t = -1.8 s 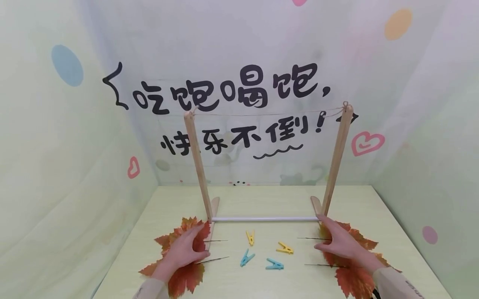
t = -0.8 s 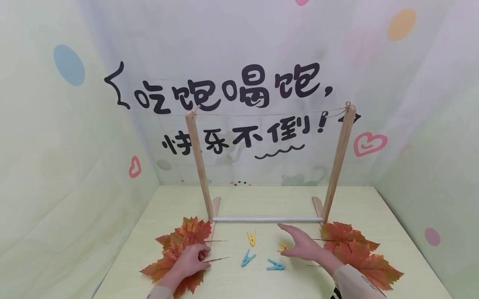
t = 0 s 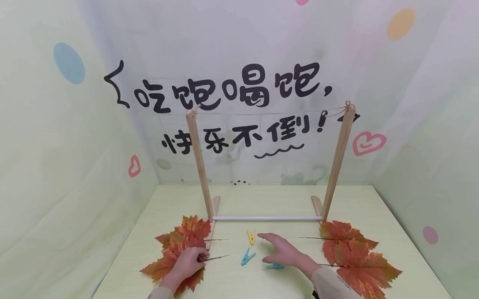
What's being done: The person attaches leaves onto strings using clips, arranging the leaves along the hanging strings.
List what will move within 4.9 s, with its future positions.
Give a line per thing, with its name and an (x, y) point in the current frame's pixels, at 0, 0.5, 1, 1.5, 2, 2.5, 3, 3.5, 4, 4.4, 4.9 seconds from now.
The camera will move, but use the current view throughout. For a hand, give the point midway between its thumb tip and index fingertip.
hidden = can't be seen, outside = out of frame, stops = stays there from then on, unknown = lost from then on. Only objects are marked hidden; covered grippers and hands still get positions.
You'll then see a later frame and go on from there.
red-orange maple leaf: (175, 269) (174, 271) (173, 274) (180, 276) (189, 268) (202, 249) (210, 218) (218, 190) (221, 177) (221, 168) (223, 167)
blue clothespin: (247, 257) (247, 257) (247, 258) (247, 258) (251, 254) (258, 237) (264, 216) (265, 181) (257, 160) (248, 143) (239, 125)
left hand: (201, 259) (201, 260) (200, 258) (201, 253) (202, 241) (206, 224) (207, 195) (211, 169) (212, 151) (212, 140) (212, 138)
right hand: (252, 245) (244, 250) (242, 252) (243, 255) (248, 250) (255, 235) (261, 213) (264, 180) (254, 159) (246, 143) (235, 124)

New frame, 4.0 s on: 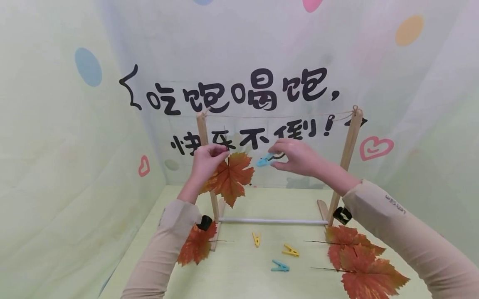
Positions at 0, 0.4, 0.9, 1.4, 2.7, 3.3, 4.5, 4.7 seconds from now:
red-orange maple leaf: (229, 177) (229, 168) (231, 167) stops
blue clothespin: (264, 161) (256, 145) (248, 127) (240, 115) (235, 112) (233, 115) stops
left hand: (221, 152) (220, 142) stops
right hand: (262, 160) (254, 144) (244, 126) (238, 112) (233, 109) stops

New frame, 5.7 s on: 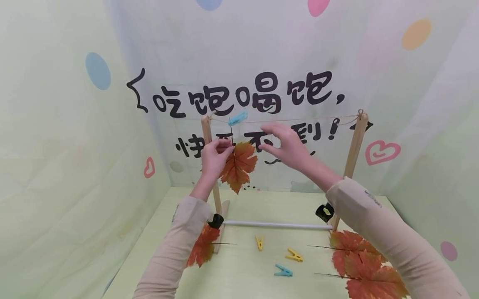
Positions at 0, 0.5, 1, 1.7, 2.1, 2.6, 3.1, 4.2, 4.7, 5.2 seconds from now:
red-orange maple leaf: (204, 245) (204, 245) (204, 245) (204, 245) (204, 245) (204, 245) (191, 231) (193, 243) (196, 252) (195, 254)
left hand: (225, 145) (224, 158) (219, 181) (214, 222) (215, 233) (218, 240) (217, 242) (212, 244) stops
right hand: (252, 138) (262, 156) (269, 179) (264, 210) (264, 226) (265, 234) (263, 237) (255, 240) stops

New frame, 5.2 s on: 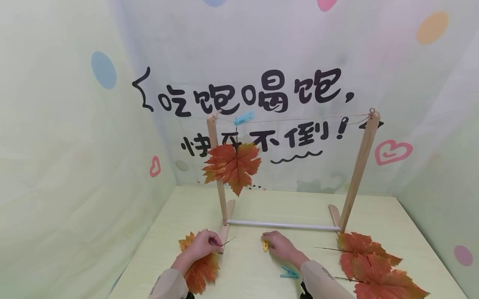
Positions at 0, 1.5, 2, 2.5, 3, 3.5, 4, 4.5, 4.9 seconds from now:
red-orange maple leaf: (200, 265) (238, 246) (248, 233) (256, 221) (260, 209) (265, 195) (268, 183) (269, 174) (265, 171)
yellow clothespin: (266, 246) (277, 241) (284, 220) (288, 194) (287, 170) (286, 156) (286, 145) (283, 132) (279, 122)
left hand: (215, 247) (240, 218) (249, 210) (254, 199) (257, 185) (261, 170) (263, 155) (261, 142) (259, 137)
right hand: (259, 241) (271, 239) (279, 219) (284, 192) (285, 169) (284, 157) (285, 146) (281, 132) (276, 123)

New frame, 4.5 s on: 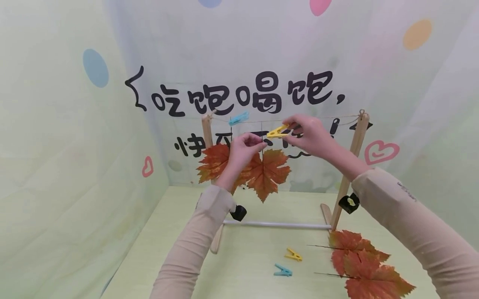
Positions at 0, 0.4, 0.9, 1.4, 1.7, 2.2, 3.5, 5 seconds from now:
red-orange maple leaf: (264, 173) (260, 170) (261, 169) (263, 168) (262, 167) (263, 167) (258, 168) (256, 166)
yellow clothespin: (278, 132) (274, 122) (272, 114) (271, 115) (270, 117) stops
left hand: (256, 142) (254, 137) (255, 135) (255, 135) (255, 135) (255, 134) (251, 139) (268, 195)
right hand: (275, 132) (270, 123) (270, 113) (267, 113) (265, 115) (264, 114) (275, 118) (298, 179)

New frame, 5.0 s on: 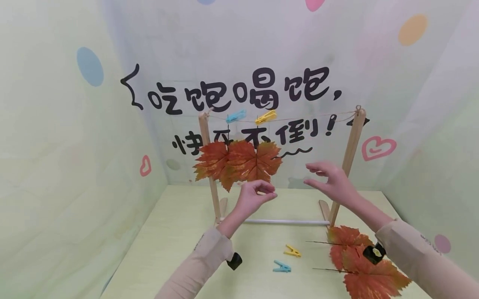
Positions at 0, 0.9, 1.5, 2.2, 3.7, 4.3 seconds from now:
red-orange maple leaf: (370, 275) (370, 275) (370, 275) (370, 275) (364, 271) (353, 262)
left hand: (267, 191) (284, 230) (297, 245) (314, 260) (318, 262) (317, 243)
right hand: (297, 175) (316, 223) (319, 230) (323, 235) (325, 236) (325, 223)

